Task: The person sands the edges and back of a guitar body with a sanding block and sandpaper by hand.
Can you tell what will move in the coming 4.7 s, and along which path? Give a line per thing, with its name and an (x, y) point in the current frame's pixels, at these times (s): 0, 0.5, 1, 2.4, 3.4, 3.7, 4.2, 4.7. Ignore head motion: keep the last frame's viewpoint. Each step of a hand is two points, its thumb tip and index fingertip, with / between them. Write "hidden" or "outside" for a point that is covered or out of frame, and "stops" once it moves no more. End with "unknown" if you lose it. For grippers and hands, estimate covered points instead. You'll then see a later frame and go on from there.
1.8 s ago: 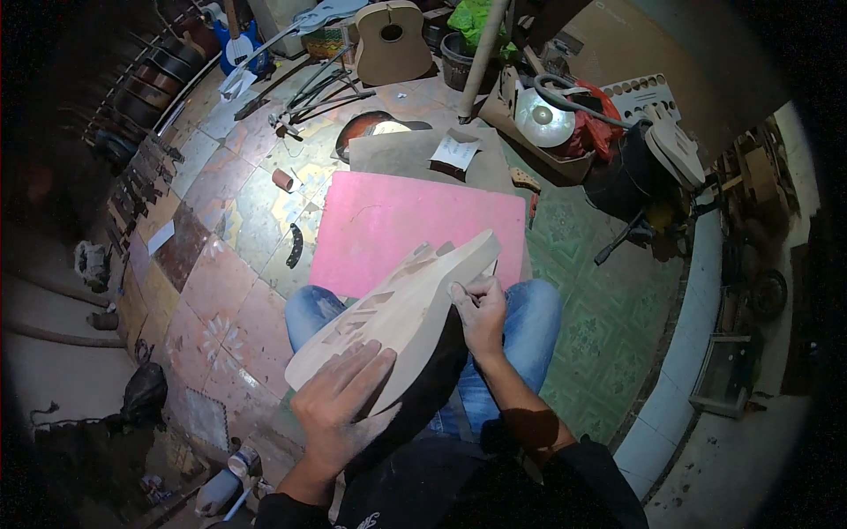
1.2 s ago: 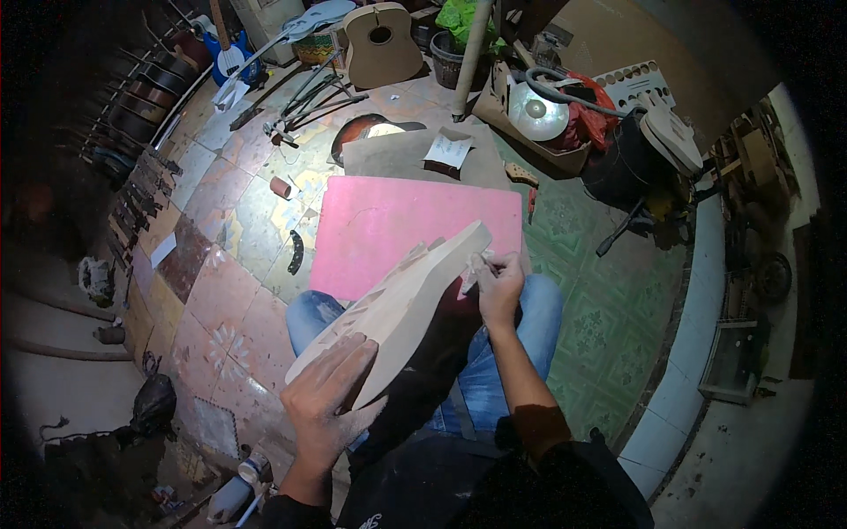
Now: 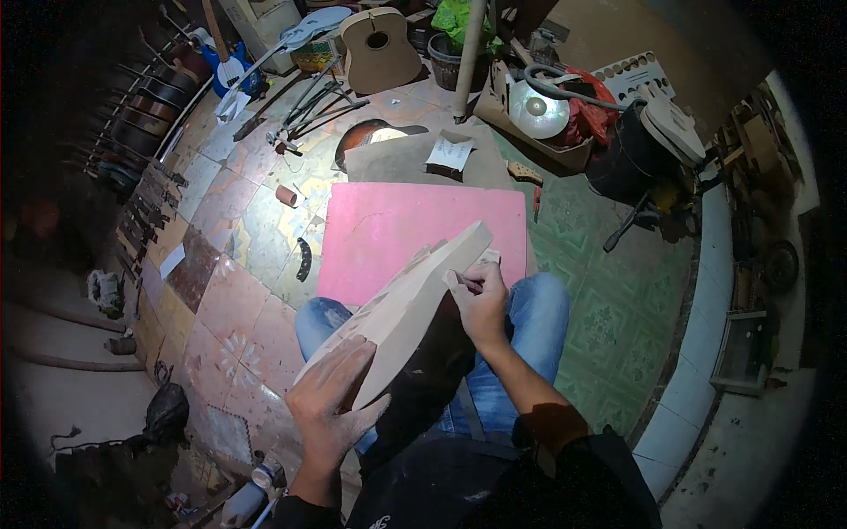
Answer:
small folded piece of sandpaper: (463, 280) (472, 271) (494, 254) (484, 260) (486, 248) (488, 251) (491, 251) (474, 267)
right hand: (462, 266)/(476, 271) (461, 262)/(476, 268) (473, 249)/(487, 257) (463, 256)/(486, 252) (473, 249)/(501, 241) (463, 256)/(492, 248) (471, 252)/(502, 242) (454, 264)/(483, 252)

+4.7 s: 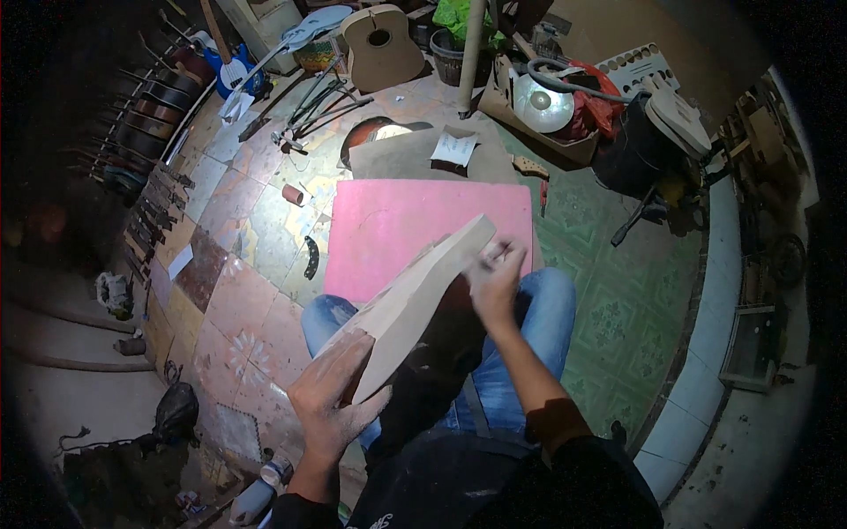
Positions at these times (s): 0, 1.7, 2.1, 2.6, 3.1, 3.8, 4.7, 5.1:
small folded piece of sandpaper: (482, 262) (484, 255) (476, 264) (490, 254) (503, 243) (463, 269) (494, 241) (476, 256)
right hand: (461, 259)/(491, 247) (467, 254)/(497, 242) (464, 261)/(495, 248) (466, 254)/(503, 241) (482, 241)/(517, 233) (461, 257)/(495, 238) (470, 243)/(507, 229) (465, 255)/(500, 236)

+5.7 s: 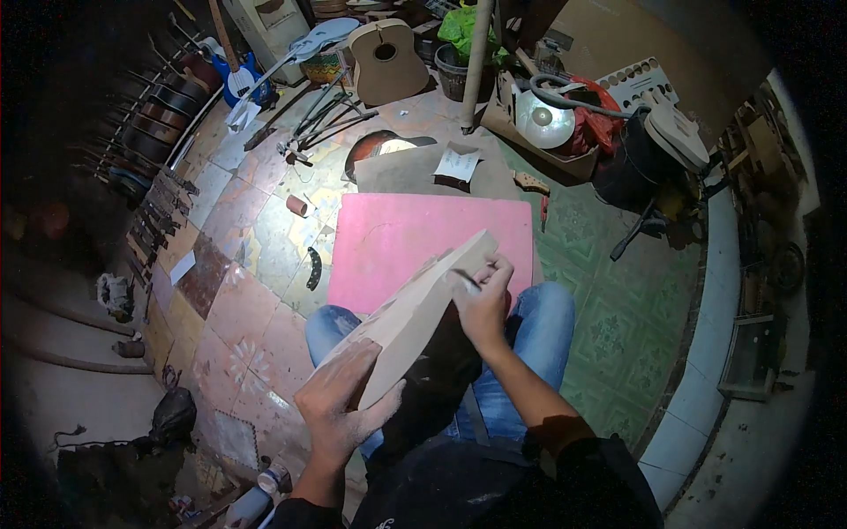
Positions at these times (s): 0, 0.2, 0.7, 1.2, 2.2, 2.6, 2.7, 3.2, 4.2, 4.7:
unfinished wooden electric guitar body: (402, 320) (412, 319) (409, 322) (406, 315) (404, 310) (408, 313) (411, 314) (420, 315) (409, 332) (416, 332)
small folded piece of sandpaper: (464, 279) (499, 256) (503, 248) (488, 252) (488, 233) (467, 256) (465, 256) (510, 255) (471, 292) (484, 283)
left hand: (398, 384)/(376, 349) (397, 384)/(375, 346) (397, 380)/(377, 346) (389, 377)/(366, 337) (364, 352)/(342, 316) (370, 356)/(346, 319) (373, 359)/(351, 322) (384, 369)/(364, 333) (414, 398)/(391, 368) (414, 399)/(392, 369)
right hand: (465, 270)/(500, 252) (468, 265)/(505, 251) (478, 260)/(512, 248) (476, 246)/(517, 234) (459, 286)/(476, 230) (453, 311)/(457, 254) (450, 313)/(455, 257) (492, 265)/(499, 243) (459, 289)/(481, 295) (461, 282)/(482, 284)

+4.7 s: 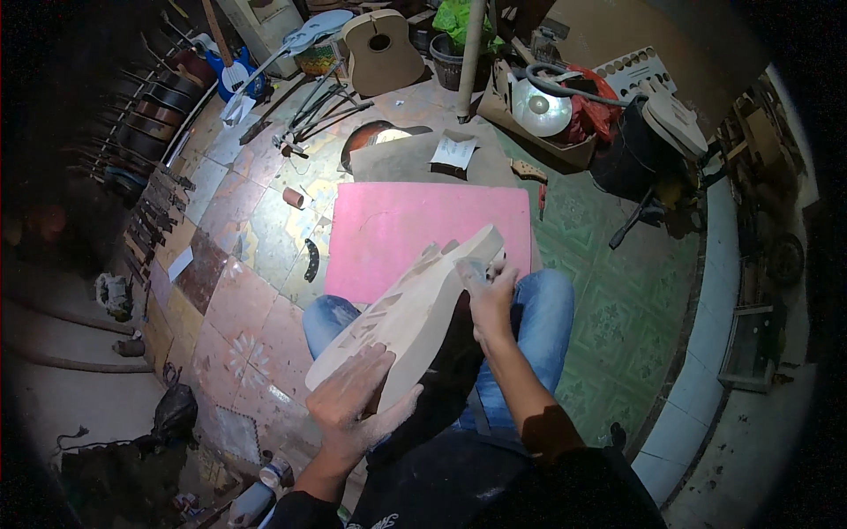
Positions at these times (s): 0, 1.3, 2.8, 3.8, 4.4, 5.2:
small folded piece of sandpaper: (472, 271) (460, 291) (444, 293) (449, 289) (443, 294) (444, 294)
left hand: (406, 387)/(382, 358) (398, 377)/(372, 348) (406, 384)/(380, 354) (392, 376)/(366, 343) stops
right hand: (449, 271)/(470, 272) (462, 303)/(457, 278) (454, 318)/(436, 297) (454, 312)/(441, 292) (447, 320)/(434, 298) (447, 319)/(436, 300)

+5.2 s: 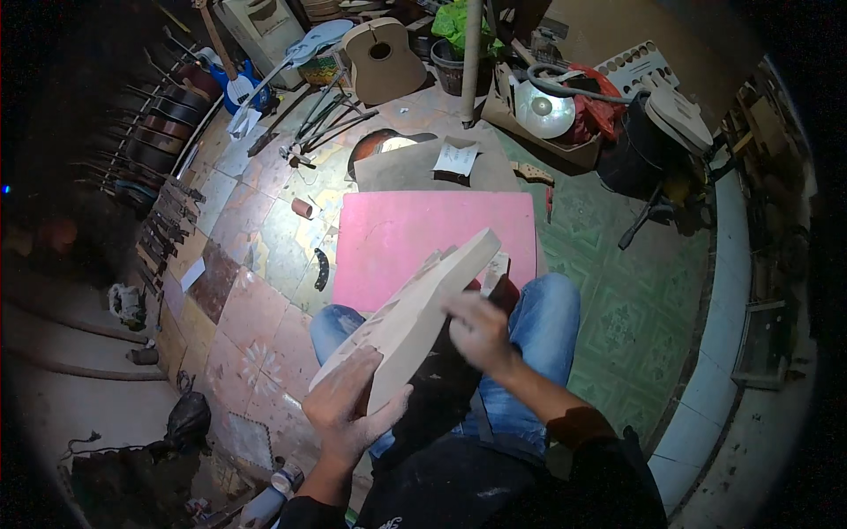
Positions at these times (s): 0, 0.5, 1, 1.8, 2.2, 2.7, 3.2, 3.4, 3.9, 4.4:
unfinished wooden electric guitar body: (406, 324) (407, 323) (404, 321) (402, 321) (403, 317) (404, 325) (401, 319) (395, 314) stops
small folded piece of sandpaper: (447, 303) (449, 298) (446, 307) (442, 308) (435, 297) (510, 231) (460, 268) (471, 242) (475, 227) (438, 317)
left hand: (400, 387)/(371, 358) (400, 388)/(373, 360) (395, 385)/(367, 353) (391, 380)/(362, 347) (388, 375)/(360, 346) (401, 388)/(374, 361) (386, 377)/(357, 348) (380, 374)/(350, 342) (374, 360)/(346, 328) (363, 354)/(338, 324)
right hand: (450, 328)/(438, 309) (457, 322)/(441, 303) (454, 317)/(439, 298) (458, 309)/(439, 291) (461, 312)/(435, 292) (500, 260)/(495, 223) (479, 279)/(457, 253) (481, 274)/(463, 243) (490, 253)/(474, 226) (459, 322)/(426, 274)

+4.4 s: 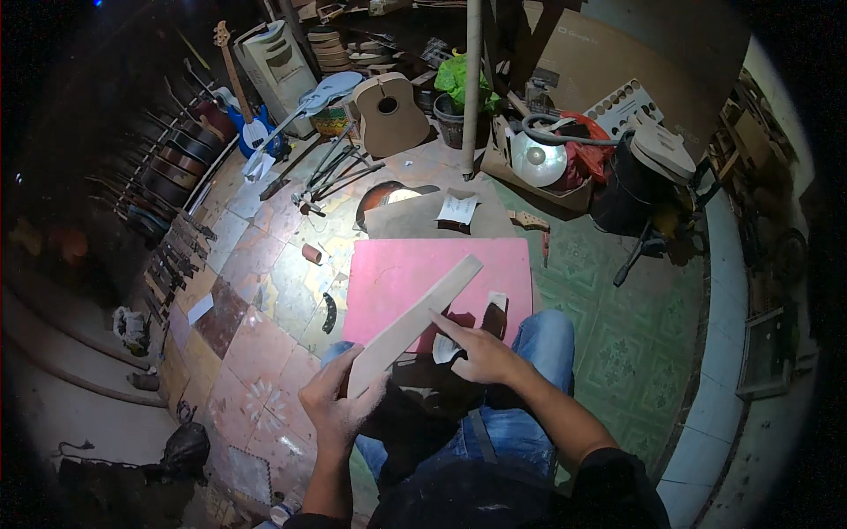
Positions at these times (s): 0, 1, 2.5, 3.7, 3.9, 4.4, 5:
unfinished wooden electric guitar body: (408, 336) (388, 336) (376, 327) (371, 324) (374, 319) (379, 317) (360, 319)
small folded piece of sandpaper: (445, 346) (446, 307) (447, 262) (446, 253) (455, 242) (467, 255) (423, 265)
left hand: (378, 374)/(357, 347) (344, 348)/(329, 328) (342, 341)/(317, 324) (334, 339)/(312, 317) (334, 335)/(312, 312) (335, 346)/(313, 322) (327, 331)/(305, 311)
right hand: (463, 352)/(434, 308) (456, 315)/(459, 277) (448, 281)/(433, 258) (448, 263)/(441, 239) (453, 254)/(446, 232) (461, 266)/(460, 243) (427, 281)/(416, 258)

